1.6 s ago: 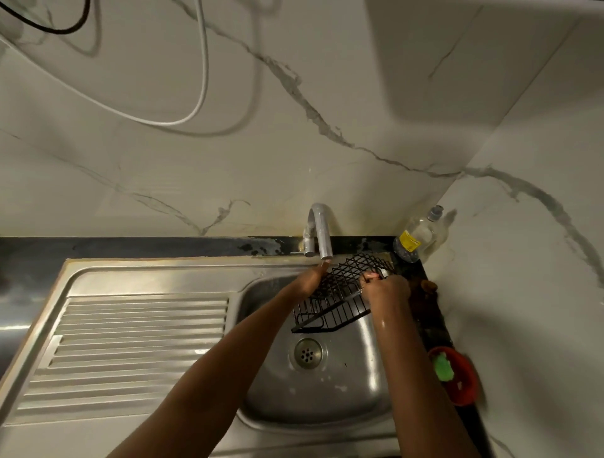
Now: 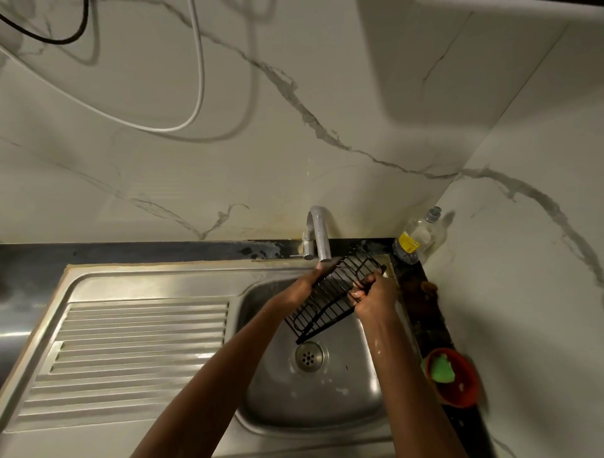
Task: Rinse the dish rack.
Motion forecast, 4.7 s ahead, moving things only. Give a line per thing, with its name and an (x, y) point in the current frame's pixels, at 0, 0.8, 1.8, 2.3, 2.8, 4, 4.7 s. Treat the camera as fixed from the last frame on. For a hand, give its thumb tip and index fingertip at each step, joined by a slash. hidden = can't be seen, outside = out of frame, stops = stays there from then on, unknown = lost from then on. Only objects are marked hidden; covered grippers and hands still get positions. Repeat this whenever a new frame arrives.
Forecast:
black wire dish rack: (334, 297) (334, 302) (251, 320) (259, 317) (260, 315) (265, 314) (268, 321)
left hand: (320, 268)/(333, 271) (298, 290)/(298, 307) (247, 317)/(216, 317) (254, 313)/(223, 308) (254, 311)/(222, 307) (251, 304)/(230, 313) (252, 308)/(234, 317)
right hand: (375, 272)/(374, 277) (388, 288)/(388, 305) (308, 268)/(308, 269) (309, 271)/(303, 270) (307, 255)/(304, 254) (296, 257)/(292, 254) (327, 308)/(328, 313)

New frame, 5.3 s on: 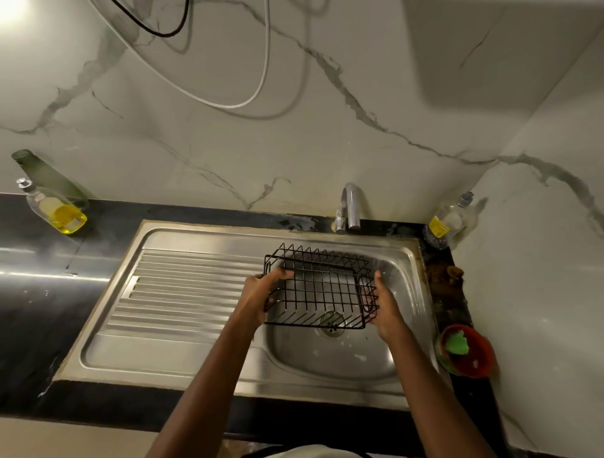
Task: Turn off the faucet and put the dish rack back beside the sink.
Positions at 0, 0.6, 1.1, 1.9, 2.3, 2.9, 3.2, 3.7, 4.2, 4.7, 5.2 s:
black wire dish rack: (320, 288) (334, 300) (330, 322) (333, 308) (338, 292) (330, 311) (332, 312) (339, 315) (328, 322) (270, 302) (213, 296)
left hand: (291, 275)/(286, 283) (295, 282)/(295, 298) (296, 299)/(295, 307) (298, 293)/(296, 292) (302, 285)/(301, 281) (297, 303)/(296, 299) (297, 309)/(295, 297) (299, 321)/(294, 300) (302, 322)/(294, 312) (223, 305)/(233, 311) (181, 313)/(186, 331)
right hand: (375, 274)/(366, 282) (374, 289)/(372, 297) (372, 303)/(375, 313) (369, 295)/(386, 290) (377, 288)/(391, 278) (370, 302)/(383, 292) (370, 307)/(382, 298) (380, 313)/(395, 296) (369, 321)/(379, 313) (296, 273)/(304, 260) (221, 256)/(226, 245)

